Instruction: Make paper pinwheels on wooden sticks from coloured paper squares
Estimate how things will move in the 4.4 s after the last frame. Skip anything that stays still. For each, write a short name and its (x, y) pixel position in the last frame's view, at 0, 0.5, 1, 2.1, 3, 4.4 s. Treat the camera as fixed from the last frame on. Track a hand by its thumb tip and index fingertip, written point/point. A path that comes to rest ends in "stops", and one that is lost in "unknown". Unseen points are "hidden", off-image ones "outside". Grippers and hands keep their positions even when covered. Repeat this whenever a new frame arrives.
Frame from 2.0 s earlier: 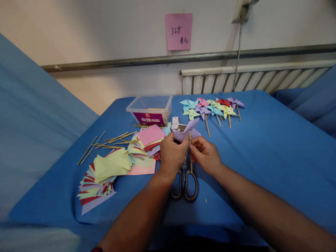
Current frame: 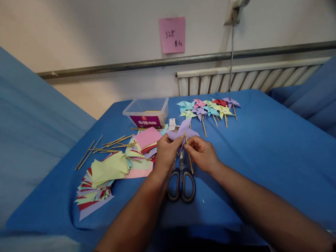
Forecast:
purple paper pinwheel on stick: (184, 132) (183, 135) (182, 138) (189, 136) (185, 137) (192, 147)
left hand: (185, 136)/(181, 136) (186, 136)/(181, 136) (185, 136)/(179, 138) (182, 132)/(184, 132) (186, 136)/(183, 138) (196, 145)/(192, 142)
right hand: (184, 147)/(187, 150) (185, 149)/(189, 153) (185, 148)/(189, 153) (192, 139)/(192, 143) (184, 144)/(184, 146) (199, 130)/(197, 135)

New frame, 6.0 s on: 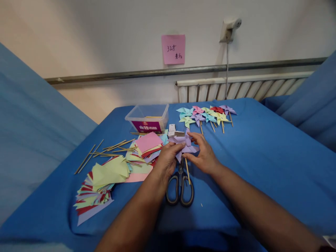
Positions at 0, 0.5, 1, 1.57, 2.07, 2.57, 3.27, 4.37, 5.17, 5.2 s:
purple paper pinwheel on stick: (185, 146) (184, 147) (183, 145) (187, 146) (191, 144) (191, 144) (190, 146) (180, 143) (177, 140) (177, 140)
right hand: (184, 154)/(187, 133) (186, 150)/(189, 133) (187, 149)/(191, 134) (190, 144)/(192, 147) (193, 143)/(191, 142) (192, 144)/(189, 142) (191, 145)/(188, 142) (187, 146)/(189, 147) (182, 150)/(185, 151) (180, 154)/(184, 153)

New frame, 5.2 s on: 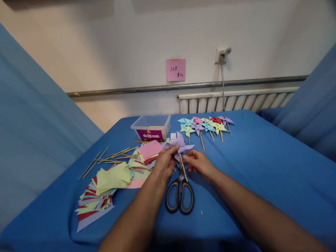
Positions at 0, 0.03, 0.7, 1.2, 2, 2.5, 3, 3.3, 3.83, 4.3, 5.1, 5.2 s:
purple paper pinwheel on stick: (179, 146) (179, 146) (179, 146) (177, 145) (233, 124) (230, 125) (230, 125) (229, 125) (230, 125) (231, 129) stops
left hand: (182, 147)/(180, 145) (182, 146)/(180, 145) (182, 147)/(179, 145) (179, 144)/(176, 142) (188, 148)/(187, 147) (189, 151)/(188, 149) (189, 152)/(189, 150) (190, 152)/(190, 150) (191, 153)/(190, 151) (194, 154)/(192, 156) (157, 154)/(153, 148) (155, 154)/(153, 150)
right hand: (184, 156)/(186, 157) (182, 159)/(185, 159) (179, 165)/(185, 166) (180, 163)/(185, 164) (237, 135)/(236, 137) (236, 134)/(235, 136) (234, 133)/(234, 136) (232, 132)/(233, 136) (234, 129)/(234, 135) (211, 138)/(210, 139) (189, 153)/(189, 155) (186, 157)/(187, 158)

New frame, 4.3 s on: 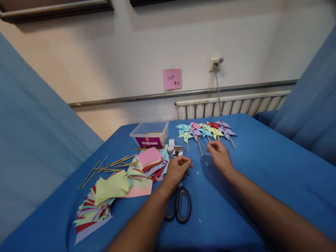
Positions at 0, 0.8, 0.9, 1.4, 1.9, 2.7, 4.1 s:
pink paper square: (149, 156) (155, 155) (155, 154) (153, 154) (168, 151) (180, 159) (184, 160)
left hand: (192, 161)/(191, 162) (156, 162)/(153, 156) (154, 161)/(153, 157) (147, 154)/(147, 153) (163, 154)/(162, 151) (174, 158)/(174, 158) (163, 156)/(160, 150)
right hand: (208, 144)/(208, 145) (187, 160)/(188, 161) (185, 163)/(186, 165) (183, 169)/(184, 170) (181, 167)/(181, 159) (186, 159)/(184, 159) (186, 160)/(188, 160)

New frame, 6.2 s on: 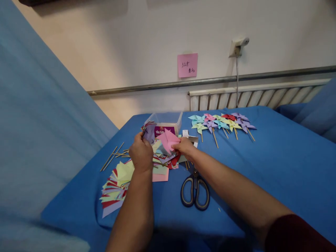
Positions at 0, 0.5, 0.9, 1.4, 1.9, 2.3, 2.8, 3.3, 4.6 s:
yellow paper square: hidden (171, 143) (173, 146) (174, 146) (170, 136) (184, 131) (205, 134) (218, 132) (204, 138)
stack of coloured paper squares: (149, 132) (170, 147) (173, 151) stops
left hand: (144, 138)/(143, 132) (168, 150)/(170, 147) (173, 156)/(169, 148) (172, 157)/(169, 155) (160, 142)/(161, 144) (172, 138)/(169, 138) (184, 142)/(182, 141) (195, 136)/(191, 130) (193, 141)/(193, 138)
right hand: (169, 146)/(172, 145) (186, 153)/(185, 146) (190, 165)/(186, 163) (190, 166)/(186, 166) (189, 165)/(186, 166) (190, 159)/(187, 159) (204, 142)/(192, 146) (211, 138)/(207, 139) (204, 151)/(200, 148)

